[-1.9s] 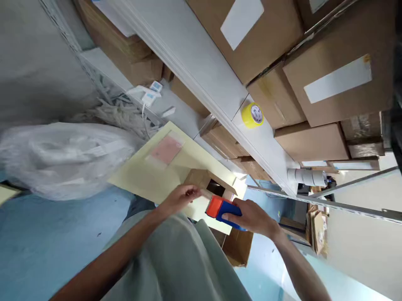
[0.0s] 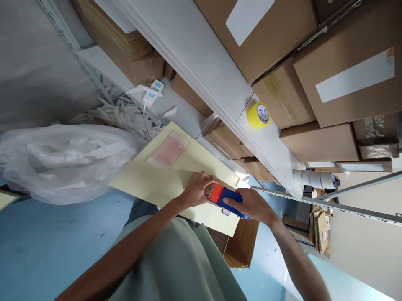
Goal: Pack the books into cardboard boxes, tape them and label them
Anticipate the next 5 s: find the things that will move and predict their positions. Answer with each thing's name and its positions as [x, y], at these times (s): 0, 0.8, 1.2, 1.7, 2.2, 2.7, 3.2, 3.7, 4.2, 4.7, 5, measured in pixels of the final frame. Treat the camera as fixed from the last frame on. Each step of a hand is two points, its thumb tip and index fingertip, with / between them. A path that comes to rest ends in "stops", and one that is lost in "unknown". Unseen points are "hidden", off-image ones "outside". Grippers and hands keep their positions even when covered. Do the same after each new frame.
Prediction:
small brown cardboard box: [211, 186] [214, 191] [216, 194] [221, 194] [222, 195] [226, 197] [225, 198] [227, 198] [220, 197] stops
orange and blue tape dispenser: [227, 200] [227, 200] [231, 202] [226, 200] [227, 200] [257, 215] [245, 209] [239, 209] [250, 195] [274, 151] [275, 151]
right hand: [222, 200]/[236, 206] [223, 200]/[236, 207] [226, 203]/[237, 206] [226, 202]/[231, 199] [231, 203]/[232, 200] [257, 215]/[263, 223] [246, 212]/[250, 211] [237, 209]/[239, 210] [256, 199]/[257, 203] [280, 157]/[283, 156] [279, 164]/[286, 159]

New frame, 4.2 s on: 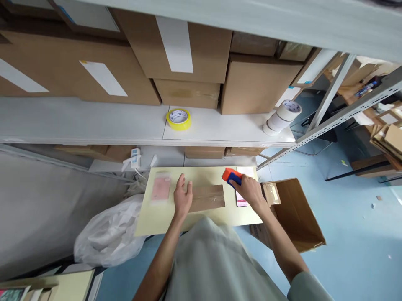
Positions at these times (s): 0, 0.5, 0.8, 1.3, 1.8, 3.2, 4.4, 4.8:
orange and blue tape dispenser: [234, 178] [222, 128] stops
left hand: [190, 180]/[186, 172] [218, 148]/[221, 138] [192, 172]/[194, 164] [196, 199]/[186, 197] [190, 198]/[190, 199] [189, 194]/[182, 184] [193, 209]/[178, 194] [199, 204]/[192, 185]
right hand: [231, 180]/[240, 181] [218, 132]/[226, 128] [223, 138]/[229, 128] [212, 199]/[219, 198] [217, 194]/[219, 196] [222, 192]/[225, 187] [226, 191]/[228, 192] [209, 195]/[212, 181]

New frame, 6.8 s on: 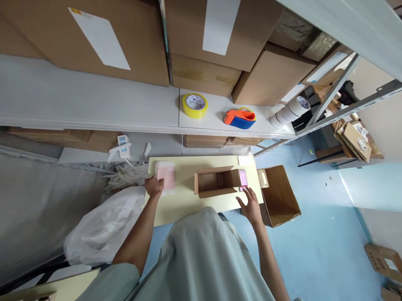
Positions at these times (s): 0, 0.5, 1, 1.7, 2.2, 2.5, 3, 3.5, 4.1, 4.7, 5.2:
pink book in clear plastic sleeve: [166, 176] [186, 168] [228, 173] [221, 181] [217, 180] [217, 180] [217, 180] [217, 180] hidden hidden hidden
left hand: [163, 177]/[161, 179] [179, 173]/[177, 171] [221, 174]/[222, 174] [214, 183]/[218, 182] [207, 185]/[197, 174] [213, 194]/[197, 177] [214, 194]/[203, 176] [205, 185]/[198, 174] [204, 181]/[204, 168] [207, 181]/[209, 180] [210, 180]/[212, 182]
right hand: [237, 197]/[241, 188] [233, 184]/[235, 176] [231, 187]/[234, 174] [232, 188]/[235, 174] [237, 186]/[240, 174] [233, 190]/[235, 176] [223, 194]/[223, 180] [232, 183]/[230, 178] [232, 180]/[230, 166] [227, 181]/[222, 180] [222, 179]/[218, 182]

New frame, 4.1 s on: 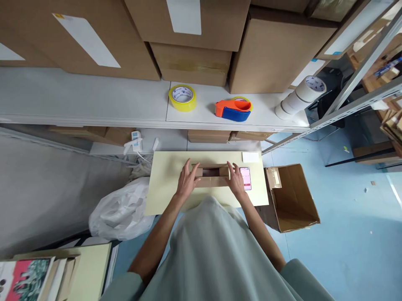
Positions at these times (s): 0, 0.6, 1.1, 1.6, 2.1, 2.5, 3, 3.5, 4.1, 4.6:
left hand: [198, 177]/[199, 164] [200, 178]/[204, 176] [205, 176]/[207, 178] [204, 177]/[205, 178] [203, 179]/[205, 178] [199, 180]/[200, 178] [198, 179]/[195, 179] [199, 179]/[197, 179] [195, 172]/[196, 169] [191, 131]/[194, 129]
right hand: [229, 177]/[227, 163] [224, 178]/[219, 177] [218, 176]/[214, 178] [216, 177]/[213, 178] [216, 178]/[213, 178] [222, 179]/[219, 179] [225, 178]/[228, 179] [230, 176]/[231, 181] [231, 167]/[232, 167] [228, 117]/[235, 106]

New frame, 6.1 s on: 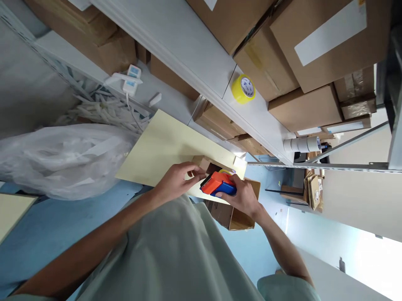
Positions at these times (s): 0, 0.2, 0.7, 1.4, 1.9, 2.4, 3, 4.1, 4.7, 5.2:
orange and blue tape dispenser: [219, 184] [216, 185] [231, 179] [219, 169] [219, 170] [215, 172] [224, 177] [217, 174] [240, 179] [238, 178]
left hand: [204, 174]/[203, 176] [201, 175]/[199, 179] [194, 166]/[192, 169] [196, 163]/[197, 166] [199, 178]/[200, 158] [206, 174]/[209, 166] [204, 175]/[206, 169] [204, 168]/[193, 167] stops
right hand: [215, 193]/[224, 180] [213, 191]/[224, 186] [224, 178]/[238, 183] [211, 167]/[226, 170] [210, 170]/[225, 172] [209, 172]/[223, 173] [219, 178]/[230, 177] [217, 175]/[219, 174] [241, 180]/[244, 180] [238, 179]/[241, 177]

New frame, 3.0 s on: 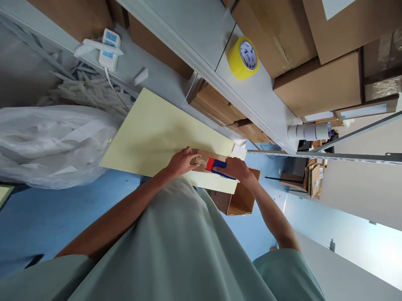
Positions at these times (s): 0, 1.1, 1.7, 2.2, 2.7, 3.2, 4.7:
small brown cardboard box: [207, 162] [209, 162] [211, 162] [211, 162] [211, 162] [215, 161] [185, 144]
orange and blue tape dispenser: [220, 167] [215, 163] [241, 169] [239, 168] [231, 169] [231, 162] [203, 176]
left hand: [198, 164]/[200, 157] [198, 157]/[187, 156] [199, 156]/[188, 158] [198, 156]/[188, 158] [197, 155]/[190, 161] [201, 155]/[194, 165] [189, 147]/[188, 132]
right hand: [213, 168]/[226, 167] [212, 165]/[215, 163] [238, 170]/[242, 170] [235, 169]/[239, 166] [228, 169]/[227, 169] [230, 162]/[231, 167] [200, 181]/[208, 176]

